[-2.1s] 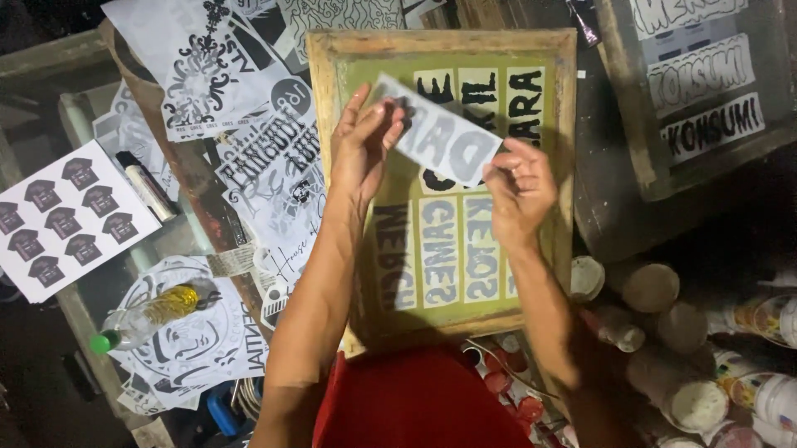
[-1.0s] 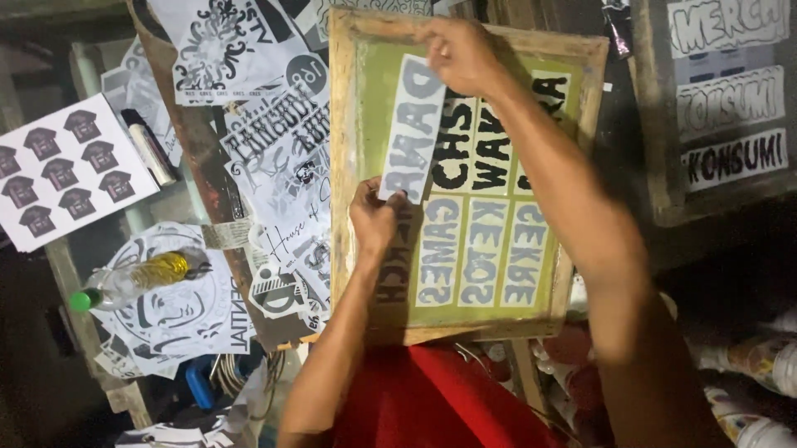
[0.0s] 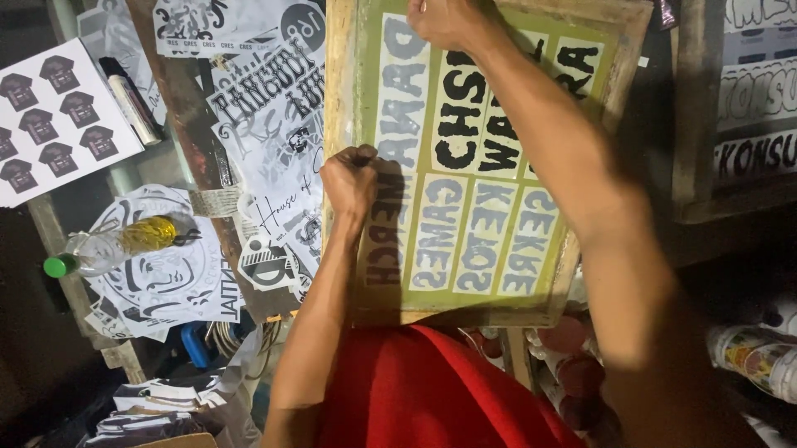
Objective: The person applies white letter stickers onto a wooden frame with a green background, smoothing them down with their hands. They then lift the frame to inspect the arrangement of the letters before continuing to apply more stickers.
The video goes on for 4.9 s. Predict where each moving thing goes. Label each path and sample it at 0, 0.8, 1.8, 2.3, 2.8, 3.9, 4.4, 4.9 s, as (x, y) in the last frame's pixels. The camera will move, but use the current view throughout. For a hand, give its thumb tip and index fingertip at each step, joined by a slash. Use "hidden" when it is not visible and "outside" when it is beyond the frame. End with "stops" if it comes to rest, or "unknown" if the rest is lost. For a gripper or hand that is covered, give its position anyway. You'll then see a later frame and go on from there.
left hand: (369, 172)/(379, 159) (368, 171)/(379, 161) (364, 177)/(374, 156) (365, 179)/(375, 157) (361, 165)/(361, 158) (425, 163)/(428, 151) (420, 155)/(425, 141) (417, 159)/(424, 139)
right hand: (415, 4)/(427, 13) (427, 16)/(423, 23) (419, 53)/(425, 37) (436, 49)/(440, 32) (453, 169)/(455, 170) (480, 33)/(490, 21) unknown

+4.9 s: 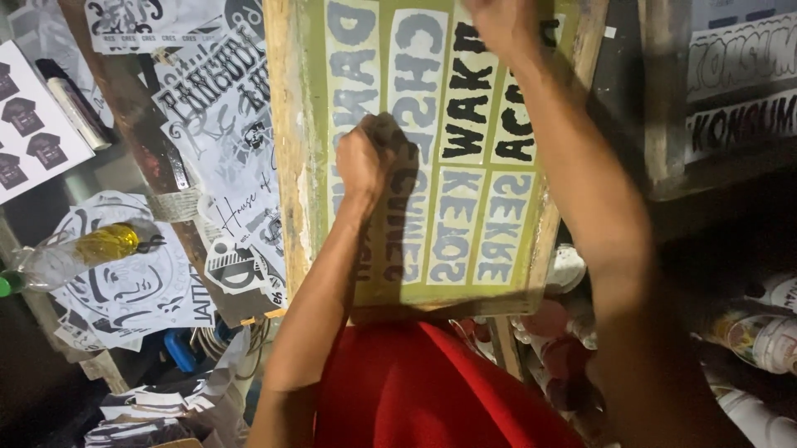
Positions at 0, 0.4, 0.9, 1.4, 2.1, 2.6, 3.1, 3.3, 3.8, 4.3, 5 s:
WAKIL lettered strip: (470, 90) (470, 90) (470, 90) (470, 90) (493, 99) (469, 88) (469, 90) (471, 94) (474, 86) stops
left hand: (380, 146)/(385, 125) (380, 146)/(388, 118) (368, 159)/(368, 131) (352, 155)/(351, 148) (463, 154)/(468, 131) (433, 152)/(433, 133) (422, 144)/(431, 115) (420, 139)/(436, 116) (428, 127)/(458, 113) (421, 149)/(446, 111) (438, 146)/(437, 115)
right hand: outside (435, 39)/(446, 26) (471, 113)/(472, 118) (464, 157)/(462, 162) (534, 27)/(528, 13) unknown

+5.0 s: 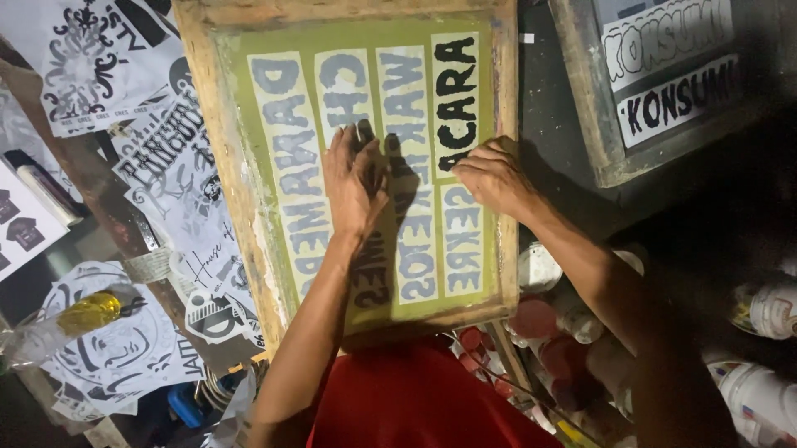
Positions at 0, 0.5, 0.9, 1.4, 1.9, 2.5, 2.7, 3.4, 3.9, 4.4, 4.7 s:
ACARA lettered strip: (457, 105) (457, 105) (460, 104) (482, 90) (491, 99) (456, 105) (457, 111) stops
left hand: (386, 172)/(378, 144) (380, 171)/(373, 149) (410, 171)/(405, 134) (446, 156)/(464, 143) (465, 160)/(471, 145) (456, 162)/(452, 149) (448, 157)/(450, 147) (446, 149)/(449, 97) stops
right hand: (458, 175)/(458, 177) (455, 173)/(455, 181) (475, 170)/(472, 173) (503, 35)/(500, 37) (522, 26)/(518, 33) (460, 33)/(449, 33) (455, 32)/(442, 33) (473, 173)/(474, 164) stops

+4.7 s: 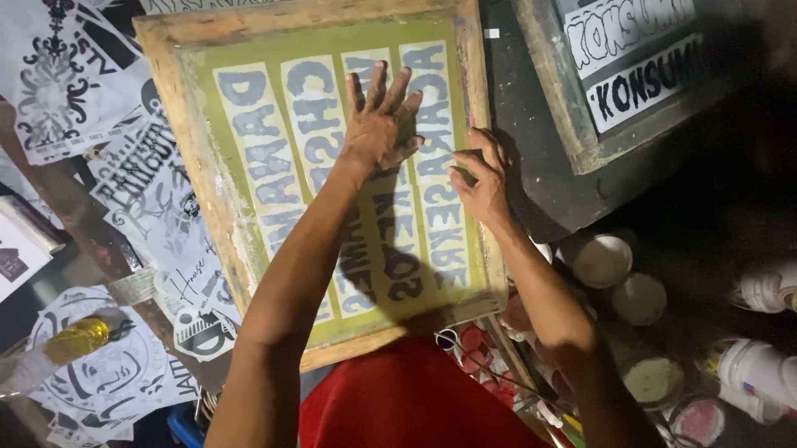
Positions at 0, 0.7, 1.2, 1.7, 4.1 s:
wooden frame with green screen: (339, 183) (352, 183) (328, 177) outside hidden
DANA lettered strip: (257, 138) (263, 134) (179, 94) hidden hidden
CHSE lettered strip: (316, 126) (325, 126) (274, 97) hidden hidden
WAKIL lettered strip: (374, 117) (379, 118) (360, 97) hidden hidden
ACARA lettered strip: (430, 108) (433, 109) (452, 94) hidden hidden
MERCH lettered strip: (281, 243) (288, 278) (181, 373) hidden hidden
left hand: (421, 146)/(422, 92) (239, 234)/(230, 239) (125, 239)/(160, 243) outside (226, 262)/(253, 247)
right hand: (451, 169)/(449, 157) (494, 227)/(504, 226) (474, 290)/(484, 255) outside (395, 246)/(413, 234)

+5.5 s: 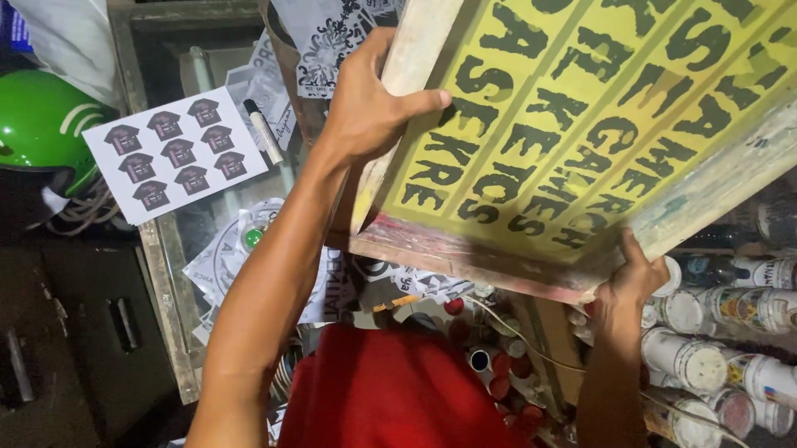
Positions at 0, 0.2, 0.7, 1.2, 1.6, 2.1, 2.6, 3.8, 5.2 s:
wooden frame with green screen: (579, 112) (584, 114) (606, 101) (602, 97) (618, 99) (597, 113) (579, 126) (511, 140) (543, 143)
DANA lettered strip: (753, 68) (760, 80) outside (785, 55) outside (746, 95) (733, 96) (478, 45) (488, 101)
CHSE lettered strip: (679, 62) (679, 65) (700, 46) (695, 35) (701, 39) (686, 53) (668, 59) (541, 69) (529, 103)
WAKIL lettered strip: (604, 50) (596, 51) (617, 18) (618, 7) (635, 6) (618, 26) (596, 35) (595, 95) (566, 106)
ACARA lettered strip: (511, 40) (504, 43) (514, 6) outside outside outside outside (630, 115) (598, 112)
MERCH lettered strip: (616, 193) (613, 199) (639, 196) (636, 193) (656, 198) (650, 209) (654, 212) (438, 200) (477, 196)
left hand: (447, 100)/(415, 42) (444, 101)/(413, 44) (450, 104)/(410, 40) (450, 106)/(416, 52) (465, 107)/(427, 56) (479, 92)/(431, 41) (464, 83)/(423, 51) (406, 120)/(412, 71) (398, 174)/(379, 182)
right hand: (623, 229)/(637, 237) (614, 241)/(631, 242) (632, 230)/(647, 229) (623, 229)/(658, 228) (636, 216)/(653, 232) (642, 228)/(655, 228) (638, 239)/(652, 220) (603, 211)/(566, 223) (482, 146)/(483, 146)

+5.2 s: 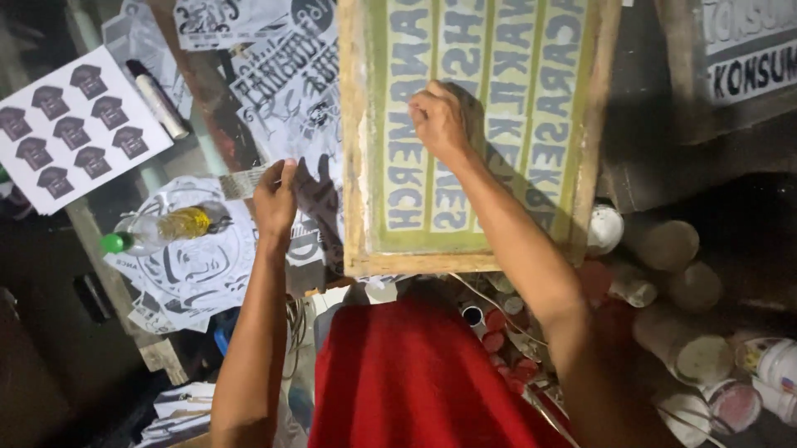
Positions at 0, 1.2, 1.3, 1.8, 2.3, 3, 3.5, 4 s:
MERCH lettered strip: (406, 172) (406, 172) (406, 172) (405, 173) (387, 209) (406, 171) stops
left hand: (290, 160)/(283, 165) (277, 196)/(282, 194) (277, 199)/(280, 201) (278, 217)/(283, 216) (322, 223)/(307, 203) (395, 209)/(388, 199) (395, 212)/(389, 202) (374, 197)/(374, 183)
right hand: (412, 109)/(411, 109) (412, 114)/(400, 134) (387, 156)/(392, 161) (389, 193)/(396, 193) (404, 192)/(401, 191) (423, 154)/(434, 145) (424, 155)/(431, 146) (427, 170)/(430, 160)

